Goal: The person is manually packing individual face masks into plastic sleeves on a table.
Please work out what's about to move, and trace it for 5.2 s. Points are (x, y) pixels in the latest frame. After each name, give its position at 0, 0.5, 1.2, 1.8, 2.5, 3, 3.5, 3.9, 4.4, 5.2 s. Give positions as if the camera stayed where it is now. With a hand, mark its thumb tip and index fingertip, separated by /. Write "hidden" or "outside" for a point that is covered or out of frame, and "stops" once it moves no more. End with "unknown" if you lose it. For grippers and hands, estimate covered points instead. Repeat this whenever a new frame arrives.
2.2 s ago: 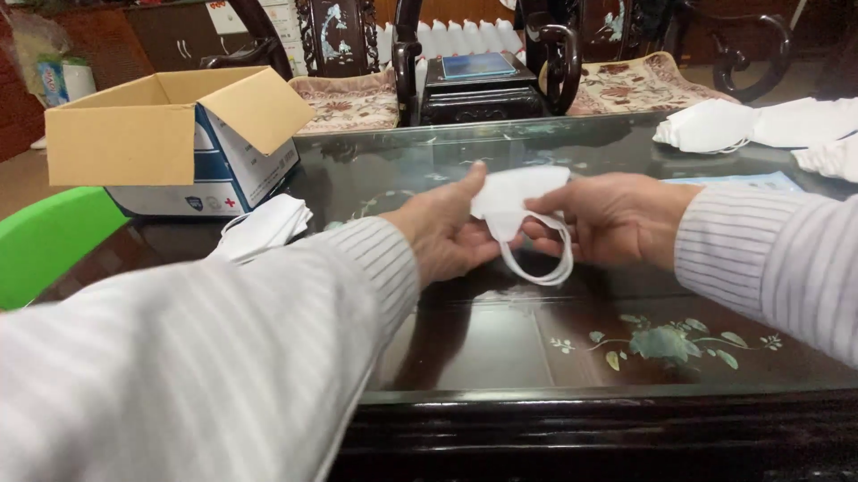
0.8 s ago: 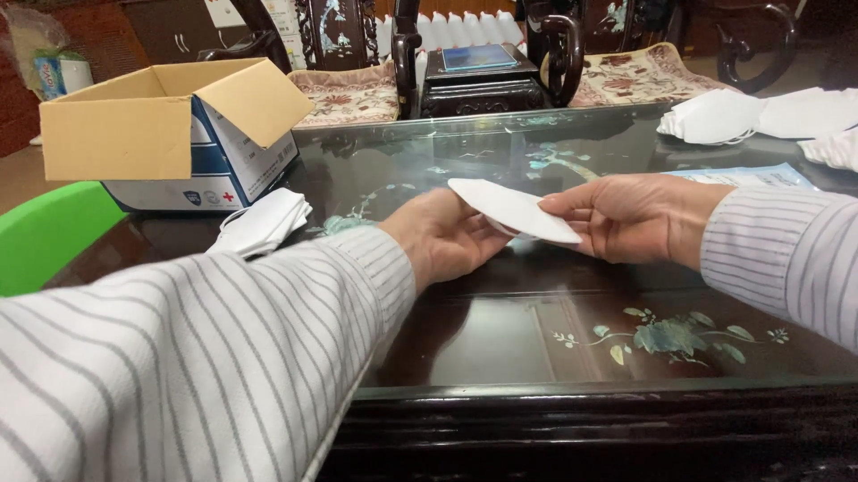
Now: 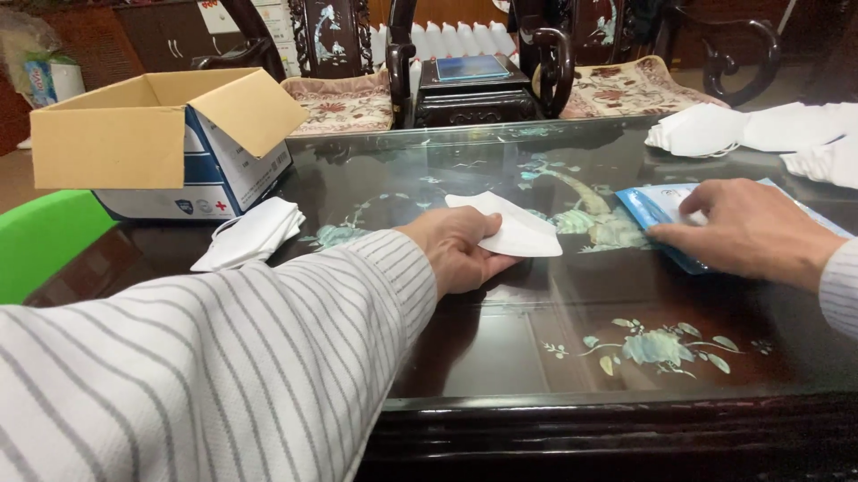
blue and white plastic mask pouch: (711, 218) (632, 222) (583, 240) (590, 234) (581, 228) (738, 211) (735, 210) (715, 203) stops
white folded face mask: (509, 225) (555, 221) hidden hidden hidden hidden hidden hidden hidden hidden
white folded face mask: hidden hidden hidden hidden (252, 231) (252, 231) (260, 220) (261, 212) (460, 165) (504, 195)
left hand: (497, 220)/(503, 224) (544, 219)/(546, 218) (548, 245)/(558, 215) (540, 271)/(537, 276) (442, 236)/(438, 237) (448, 234)/(446, 235) (276, 248)/(217, 249) (274, 244)/(227, 224) (432, 174)/(424, 185) (496, 217)/(500, 230)
right hand: (655, 226)/(685, 223) (594, 199)/(598, 216) (580, 216)/(580, 186) (576, 223)/(572, 196) (579, 232)/(576, 201) (729, 208)/(725, 210) (725, 207)/(729, 190) (725, 207)/(730, 190) (721, 207)/(740, 186) (517, 214)/(518, 229)

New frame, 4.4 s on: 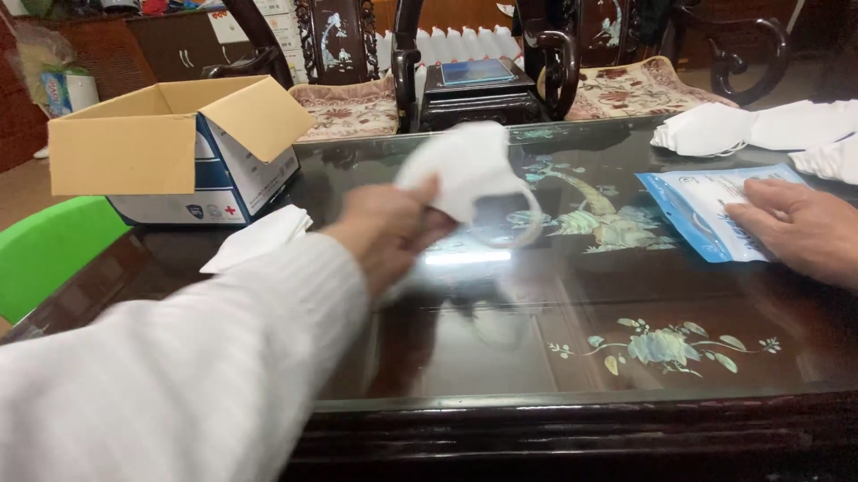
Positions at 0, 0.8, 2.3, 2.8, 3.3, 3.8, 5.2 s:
blue and white plastic mask pouch: (727, 210) (727, 210) (727, 210) (694, 205) (592, 216) (576, 235) (571, 236)
white folded face mask: (463, 169) (508, 198) (514, 225) (517, 223) (533, 223) hidden hidden
left hand: (435, 178)/(428, 189) (500, 220)/(504, 233) (498, 218)/(502, 209) (499, 216)/(503, 208) (520, 221)/(522, 206) (556, 254)/(550, 243) (477, 221)/(474, 217)
right hand: (728, 208)/(747, 186) (521, 217)/(522, 231) (644, 181)/(680, 163) (692, 201)/(703, 215) (550, 207)/(565, 236) (582, 211)/(584, 184) (571, 229)/(572, 230)

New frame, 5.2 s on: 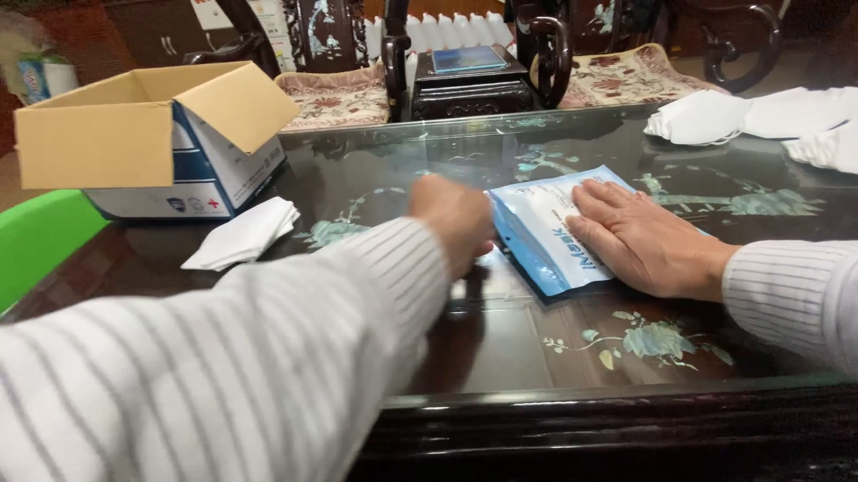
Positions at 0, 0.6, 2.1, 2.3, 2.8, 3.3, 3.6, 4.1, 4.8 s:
blue and white plastic mask pouch: (574, 230) (722, 202) (718, 173) (718, 173) (718, 173) (718, 173) (718, 173) (718, 173) (705, 197)
white folded face mask: (244, 233) (244, 233) (510, 199) (504, 195) (502, 181) (509, 206) stops
left hand: (474, 213)/(470, 209) (441, 220)/(446, 219) (498, 167)/(499, 197) (501, 210)/(496, 224) (496, 221)/(498, 226) (474, 203)/(496, 213) (493, 173)/(500, 195) (490, 210)/(497, 206) (490, 209)/(497, 205)
right hand: (571, 221)/(572, 223) (729, 209)/(743, 227) (524, 203)/(522, 214) (523, 208)/(521, 220) (524, 214)/(518, 225) (524, 213)/(512, 220) (529, 206)/(541, 209) (641, 173)/(671, 156) (692, 191)/(705, 212)

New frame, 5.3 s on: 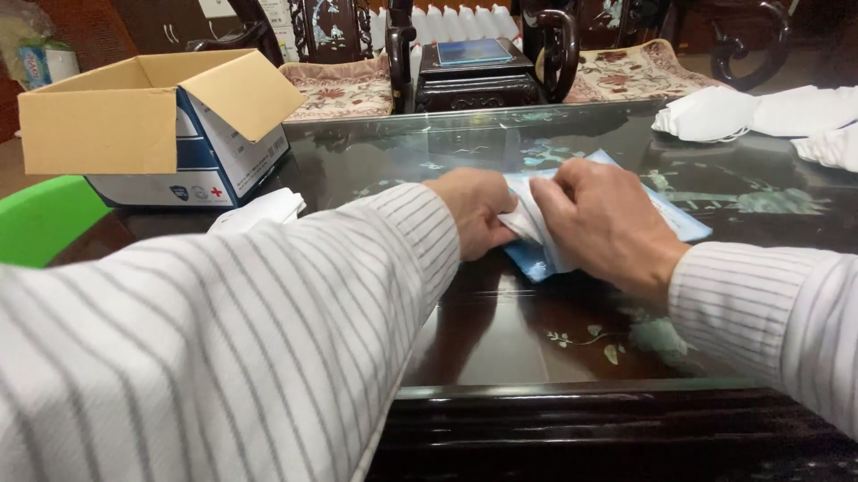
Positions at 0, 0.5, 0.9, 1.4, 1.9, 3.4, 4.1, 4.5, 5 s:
blue and white plastic mask pouch: (603, 214) (583, 213) (582, 212) (598, 222) (673, 208) (740, 183) stops
white folded face mask: hidden hidden hidden hidden (241, 221) (296, 146) (500, 165) (504, 176) (507, 162)
left hand: (518, 191)/(504, 200) (549, 229)/(558, 221) (522, 260)/(534, 254) (520, 234)/(513, 215) (426, 208)/(423, 203) (266, 155)/(276, 152) (466, 195)/(468, 195) (490, 183)/(487, 198) (496, 202)/(501, 212)
right hand: (547, 182)/(557, 200) (589, 192)/(600, 160) (584, 199)/(587, 168) (569, 210)/(571, 186) (676, 198)/(686, 215) (718, 192)/(727, 174) (721, 143)/(753, 149) (510, 203)/(515, 212) (517, 200)/(523, 204)

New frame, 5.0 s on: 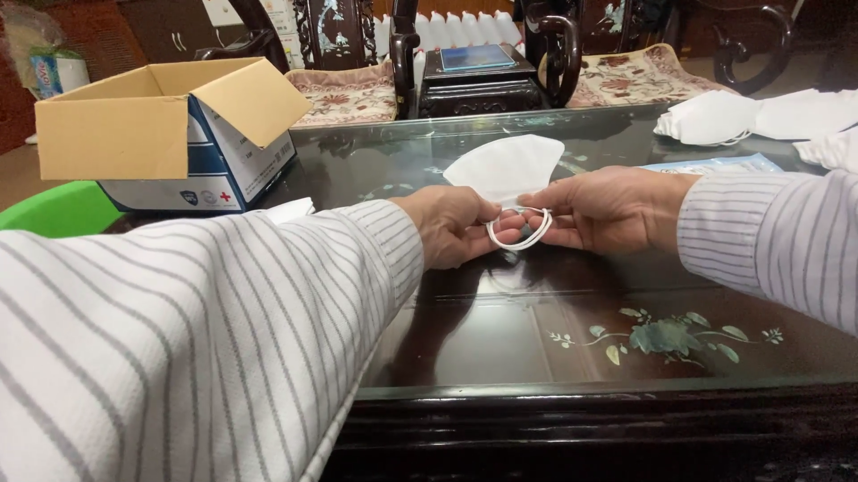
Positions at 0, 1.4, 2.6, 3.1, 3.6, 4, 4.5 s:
blue and white plastic mask pouch: (713, 167) (699, 200) (572, 216) (572, 218) (574, 221) (583, 215) (731, 202)
white folded face mask: (507, 167) (506, 210) hidden hidden hidden hidden hidden
left hand: (496, 206)/(502, 216) (494, 203)/(491, 194) (544, 175)/(561, 182) (493, 244)/(547, 255) (505, 252)/(504, 235) (447, 217)/(451, 216) (449, 210)/(452, 210)
right hand: (517, 205)/(523, 208) (653, 197)/(697, 174) (577, 191)/(590, 166) (579, 196)/(582, 168) (572, 209)/(571, 180) (586, 211)/(584, 181) (742, 196)/(749, 207)

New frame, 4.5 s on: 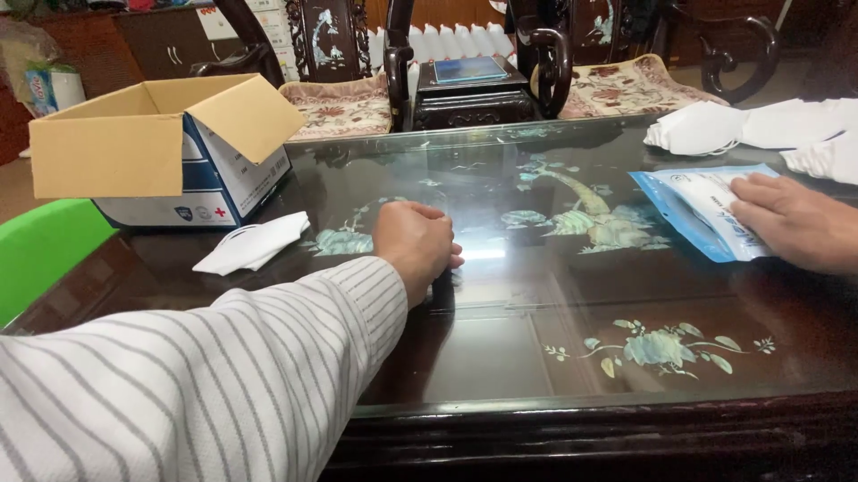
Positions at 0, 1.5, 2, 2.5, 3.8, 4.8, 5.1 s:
white folded face mask: (253, 241) (348, 137) (478, 198) (484, 196) (500, 181) (507, 215) (507, 215)
left hand: (442, 222)/(445, 220) (328, 154)/(327, 153) (455, 214)/(443, 223) (456, 211)/(450, 218) (492, 217)/(499, 224) (489, 211)/(494, 209) (491, 213)/(495, 209)
right hand: (730, 203)/(737, 213) (722, 201)/(731, 182) (722, 200)/(734, 183) (637, 144)/(632, 159) (522, 212)/(519, 219) (611, 167)/(633, 158) (674, 200)/(715, 182)

